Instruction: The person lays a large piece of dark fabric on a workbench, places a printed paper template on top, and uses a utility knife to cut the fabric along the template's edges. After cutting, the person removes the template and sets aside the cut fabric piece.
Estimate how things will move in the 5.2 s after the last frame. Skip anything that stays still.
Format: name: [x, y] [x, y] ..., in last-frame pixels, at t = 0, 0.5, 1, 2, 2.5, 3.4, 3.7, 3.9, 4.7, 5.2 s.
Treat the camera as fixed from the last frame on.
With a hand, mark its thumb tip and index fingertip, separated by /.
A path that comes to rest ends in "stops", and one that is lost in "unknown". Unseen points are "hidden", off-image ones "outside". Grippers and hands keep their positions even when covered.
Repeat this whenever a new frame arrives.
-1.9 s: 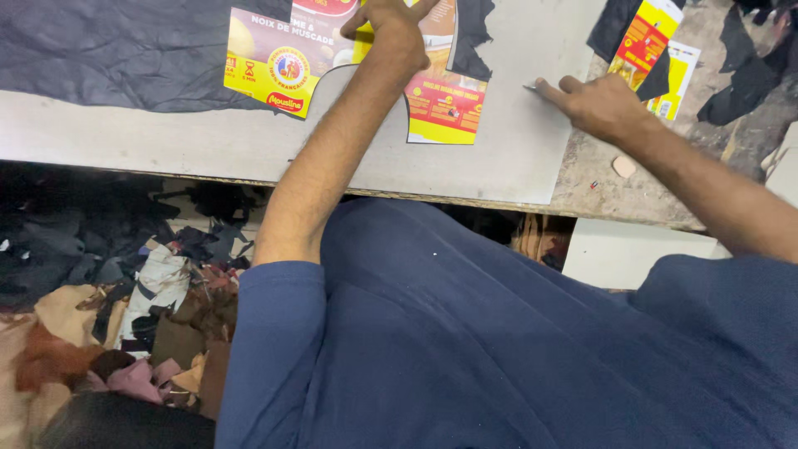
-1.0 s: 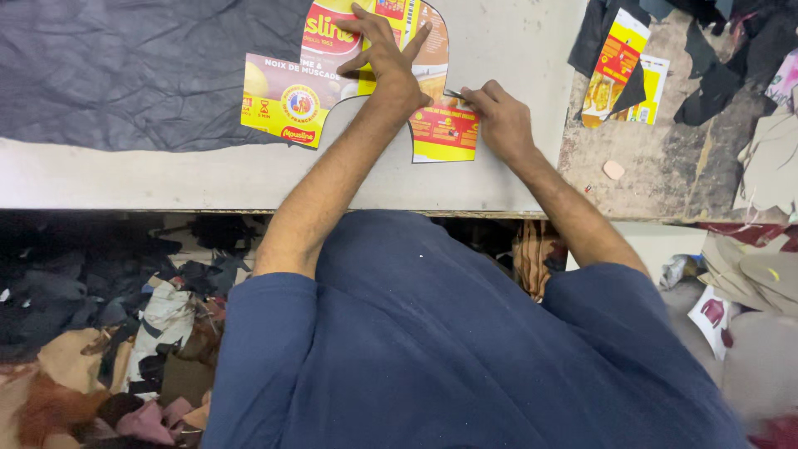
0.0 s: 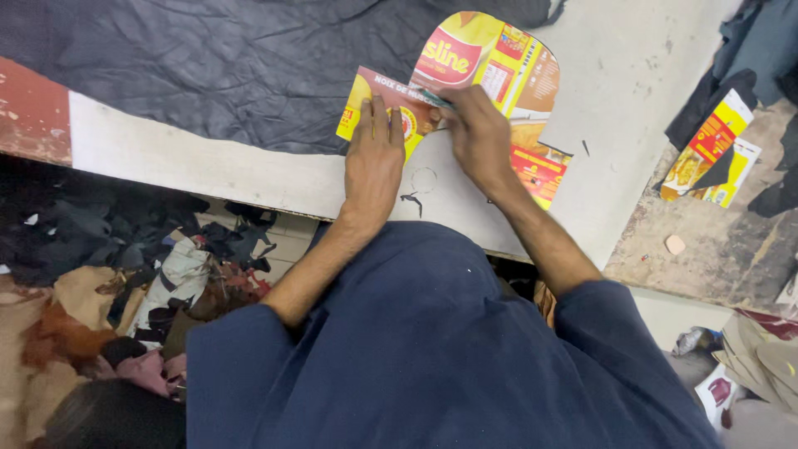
teal utility knife: [430, 97] [373, 64] [422, 81] [470, 6] [529, 26] [347, 133] [410, 169] [448, 190] [381, 29] outside
left hand: [391, 144]/[391, 109] [397, 137]/[389, 105] [390, 129]/[387, 82] [383, 128]/[387, 84] [382, 129]/[387, 86] [377, 97]/[404, 63] unknown
right hand: [453, 114]/[450, 96] [394, 85]/[383, 60] [443, 103]/[433, 84] [498, 13]/[492, 2] [541, 40]/[536, 24] [363, 145]/[355, 131] [399, 163]/[383, 143] [467, 199]/[449, 183] [375, 108]/[348, 104] [415, 29]/[386, 24]

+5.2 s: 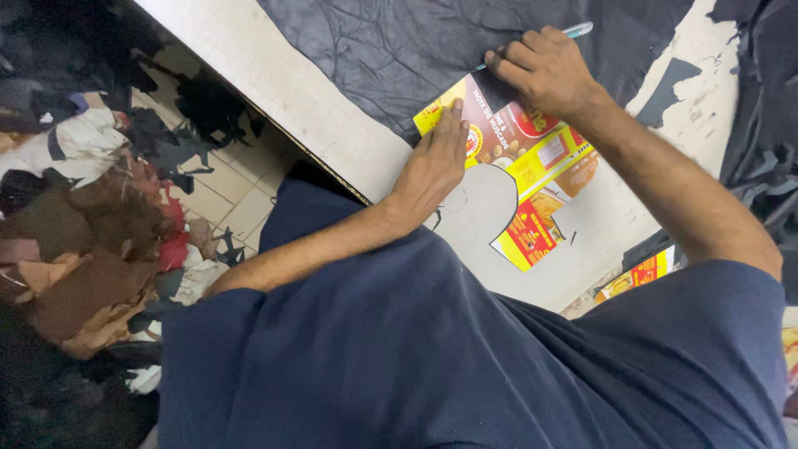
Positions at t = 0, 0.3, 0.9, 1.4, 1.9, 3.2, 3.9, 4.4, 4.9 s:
teal utility knife: [567, 34] [570, 56] [581, 214] [537, 239] [552, 297] [549, 284] [535, 285] [546, 281] [575, 301]
large arch-shaped printed template: [524, 150] [524, 150] [552, 196] outside [342, 28] stops
large dark fabric sheet: [399, 44] [399, 44] [399, 44] [399, 44] outside outside stops
arch-shaped dark fabric piece: hidden hidden hidden [520, 146] [516, 209] [559, 217] hidden hidden hidden
left hand: [448, 153]/[459, 115] [450, 169]/[451, 100] [477, 146]/[484, 118] outside [478, 53]/[507, 22] [571, 206]/[574, 186] unknown
right hand: [509, 79]/[492, 60] [503, 86]/[491, 62] [570, 212]/[580, 210] [526, 236]/[544, 241] [545, 288]/[552, 294] [550, 284]/[557, 279] [542, 283]/[553, 278] [548, 286]/[561, 282] [583, 250]/[606, 239]

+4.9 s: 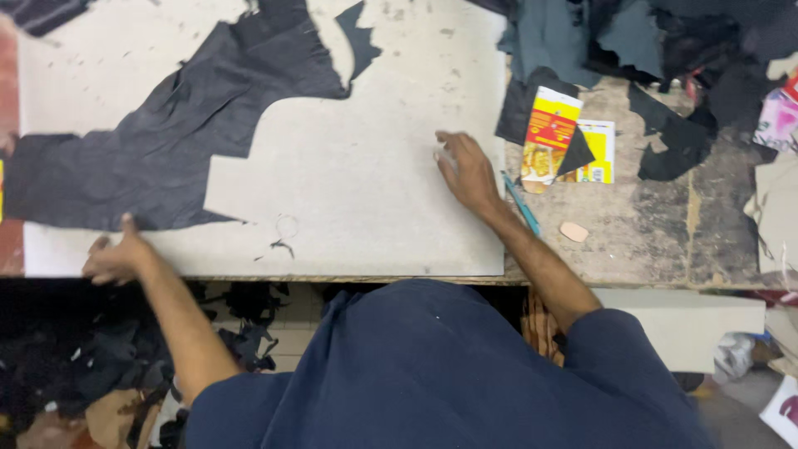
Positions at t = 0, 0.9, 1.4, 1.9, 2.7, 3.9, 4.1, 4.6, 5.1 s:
large dark fabric sheet: [168, 143] [151, 136] outside [259, 178] [283, 190] [244, 183] [221, 177] stops
small square yellow printed template: [595, 152] [595, 152] [595, 152] [595, 152] [595, 152] [607, 168] [457, 186] [385, 209] [386, 207]
left hand: [126, 214]/[108, 239] [124, 176]/[121, 180] outside [161, 223]/[106, 200] [463, 283]/[459, 225] [322, 166]/[310, 132] [319, 168]/[309, 135] [347, 240]/[361, 209] [378, 162]/[379, 141]
right hand: [441, 160]/[440, 136] [306, 48]/[312, 40] [473, 90]/[505, 62] [398, 246]/[429, 209] [522, 195]/[545, 167] [590, 169]/[632, 166] [464, 223]/[501, 206] [393, 240]/[414, 218] [391, 235]/[410, 211]

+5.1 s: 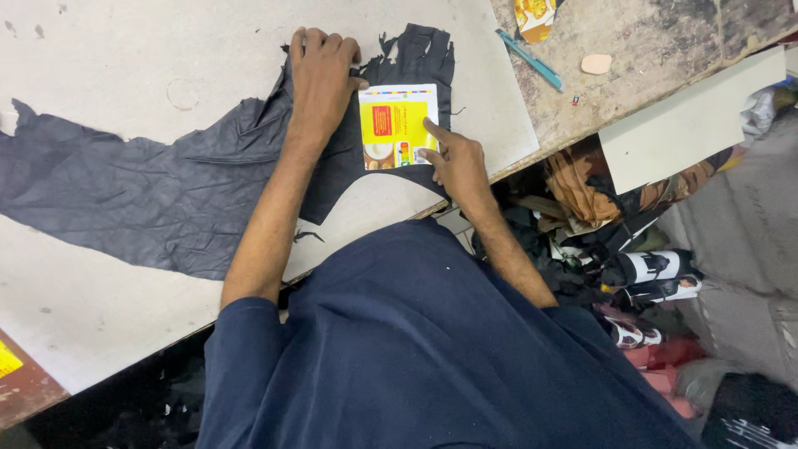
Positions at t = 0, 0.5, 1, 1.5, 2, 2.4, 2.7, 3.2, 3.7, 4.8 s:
teal utility knife: [531, 60] [531, 60] [531, 60] [531, 60] [531, 60] [531, 60] [512, 58] [529, 52] [396, 82] [444, 97]
large dark fabric sheet: [206, 181] [203, 175] [188, 184] stops
left hand: [363, 80]/[353, 52] [360, 66]/[347, 48] [388, 149]/[386, 118] [378, 170]/[385, 122] [370, 176]/[380, 123] [365, 174]/[380, 123] [365, 172]/[381, 119] [380, 124]/[384, 98] [404, 131]/[420, 104] [400, 131]/[426, 98]
right hand: [419, 155]/[426, 119] [422, 157]/[430, 119] [425, 153]/[431, 114] [441, 178]/[441, 154] [440, 175]/[439, 149] [500, 105]/[504, 81] [514, 67]/[517, 61] [527, 55]/[533, 43] [389, 82]/[383, 73] [447, 103]/[450, 92]

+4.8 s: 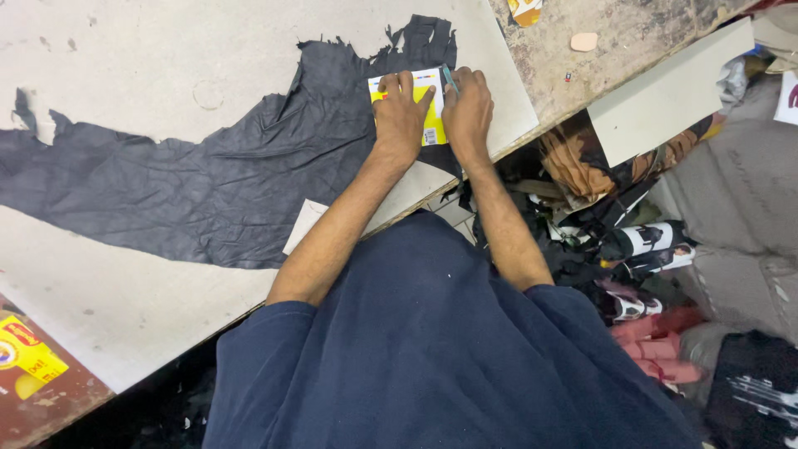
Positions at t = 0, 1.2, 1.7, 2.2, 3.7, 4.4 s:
teal utility knife: [449, 81] [368, 86] [390, 183] [393, 157] [479, 101] [436, 89]
pointed dark fabric offcut: hidden hidden hidden hidden [462, 151] [434, 158]
left hand: [408, 119]/[429, 85] [406, 96]/[409, 99] unknown
right hand: [451, 87]/[453, 77] [372, 106]/[377, 89] [401, 196]/[398, 183] [407, 158]/[401, 157] [474, 108]/[476, 97] [416, 118]/[448, 76]

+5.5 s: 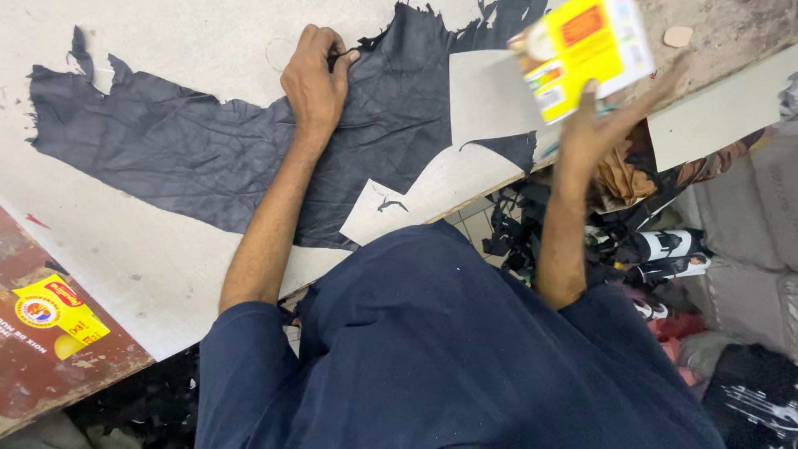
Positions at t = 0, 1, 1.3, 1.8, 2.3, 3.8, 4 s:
teal utility knife: hidden [430, 131] [467, 74] [458, 82] [497, 138] [464, 119] [464, 103]
small square yellow printed template: [582, 52] [394, 107] stops
left hand: [355, 50]/[336, 50] [393, 146]/[396, 103] [398, 150]/[412, 98] [400, 146]/[412, 104] [396, 127]/[414, 96] [399, 120]/[413, 99] [404, 124]/[416, 106]
right hand: [586, 93]/[661, 68] [417, 135]/[428, 93] [475, 89]/[467, 63] [402, 54]/[398, 42] [496, 141]/[499, 134] [427, 161]/[417, 161] [436, 153]/[426, 151]

